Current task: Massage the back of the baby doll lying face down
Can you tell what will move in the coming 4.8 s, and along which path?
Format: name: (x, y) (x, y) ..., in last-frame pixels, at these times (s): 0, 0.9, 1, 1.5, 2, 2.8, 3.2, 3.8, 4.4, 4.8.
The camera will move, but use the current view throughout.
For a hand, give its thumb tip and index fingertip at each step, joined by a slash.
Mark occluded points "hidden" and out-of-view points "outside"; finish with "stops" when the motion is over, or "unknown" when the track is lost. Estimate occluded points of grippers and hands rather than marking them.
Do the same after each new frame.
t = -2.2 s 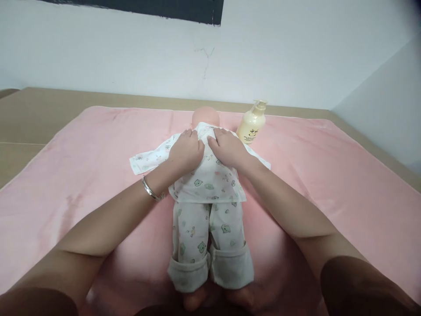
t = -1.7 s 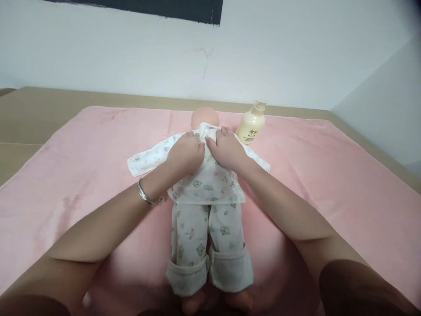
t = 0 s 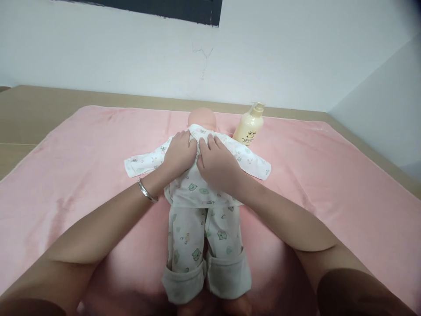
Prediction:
left hand: (191, 139)/(196, 140) (198, 146)/(199, 142) (194, 141)/(198, 142) (196, 143)/(201, 142) (198, 145)/(201, 139) (193, 139)/(200, 138) (192, 140)/(197, 134) (190, 142)/(197, 136) (187, 143)/(197, 133) (187, 140)/(194, 132)
right hand: (200, 154)/(200, 138) (209, 143)/(206, 140) (204, 150)/(204, 139) (205, 140)/(204, 138) (207, 143)/(207, 135) (200, 152)/(205, 135) (209, 136)/(205, 133) (203, 143)/(199, 127) (208, 138)/(201, 125) (196, 153)/(196, 136)

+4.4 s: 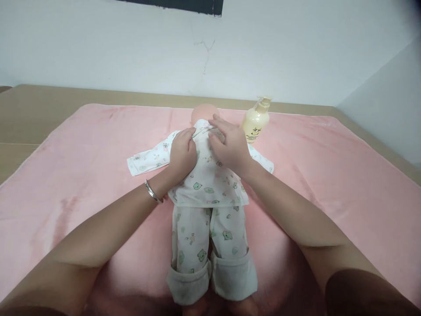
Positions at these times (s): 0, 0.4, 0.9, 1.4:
left hand: (189, 141)/(199, 131) (189, 138)/(196, 129) (195, 119)/(199, 117) (244, 91)/(244, 82)
right hand: (211, 135)/(203, 122) (198, 152)/(198, 134) (242, 146)/(225, 142) (257, 108)/(242, 92)

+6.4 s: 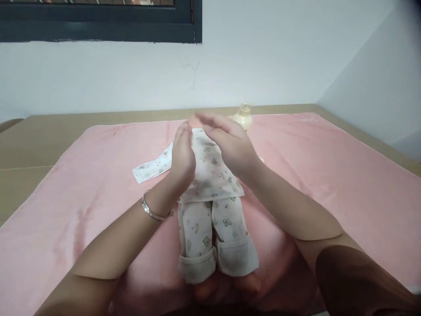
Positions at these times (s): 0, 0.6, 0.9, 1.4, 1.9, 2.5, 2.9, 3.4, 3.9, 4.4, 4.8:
right hand: (206, 127)/(192, 110) (202, 145)/(202, 135) (197, 145)/(196, 134) (199, 144)/(201, 133) (198, 146)/(192, 137) (204, 142)/(206, 133) (201, 141)/(204, 133) (201, 140)/(204, 139) (203, 143)/(207, 150) (203, 140)/(209, 142) (203, 144)/(207, 145)

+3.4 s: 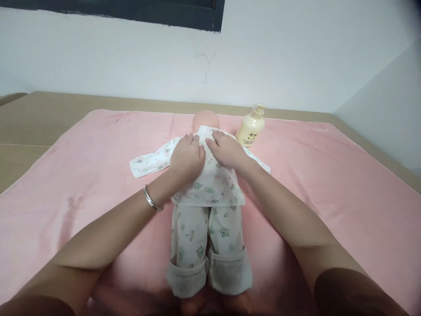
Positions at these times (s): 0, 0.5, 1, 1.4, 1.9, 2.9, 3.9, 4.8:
left hand: (201, 146)/(199, 139) (199, 139)/(199, 145) (202, 145)/(204, 144) (202, 143)/(201, 143) (201, 143)/(201, 142) (198, 140)/(201, 142) (194, 139)/(194, 142) (201, 147)/(202, 139)
right hand: (207, 139)/(209, 138) (209, 143)/(212, 150) (210, 139)/(215, 142) (209, 143)/(212, 144) (209, 138)/(214, 136) (207, 147)/(211, 138) (204, 147)/(208, 136) (209, 141)/(212, 132)

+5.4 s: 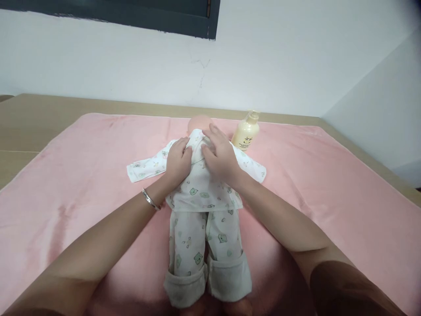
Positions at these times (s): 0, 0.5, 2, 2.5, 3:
left hand: (189, 148)/(196, 144) (189, 148)/(196, 144) (209, 124)/(208, 122) (231, 90)/(243, 96) (239, 114)/(251, 114)
right hand: (204, 146)/(199, 134) (203, 148)/(201, 134) (231, 128)/(228, 109) (239, 116)/(243, 99) (245, 116)/(247, 105)

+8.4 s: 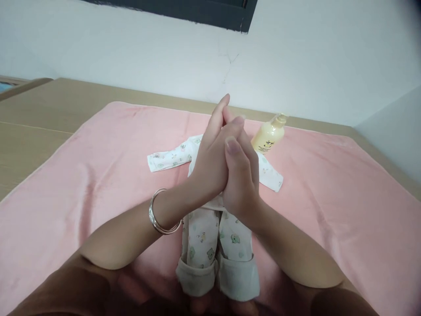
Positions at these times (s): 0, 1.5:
right hand: (227, 137)/(204, 108) (224, 146)/(212, 129)

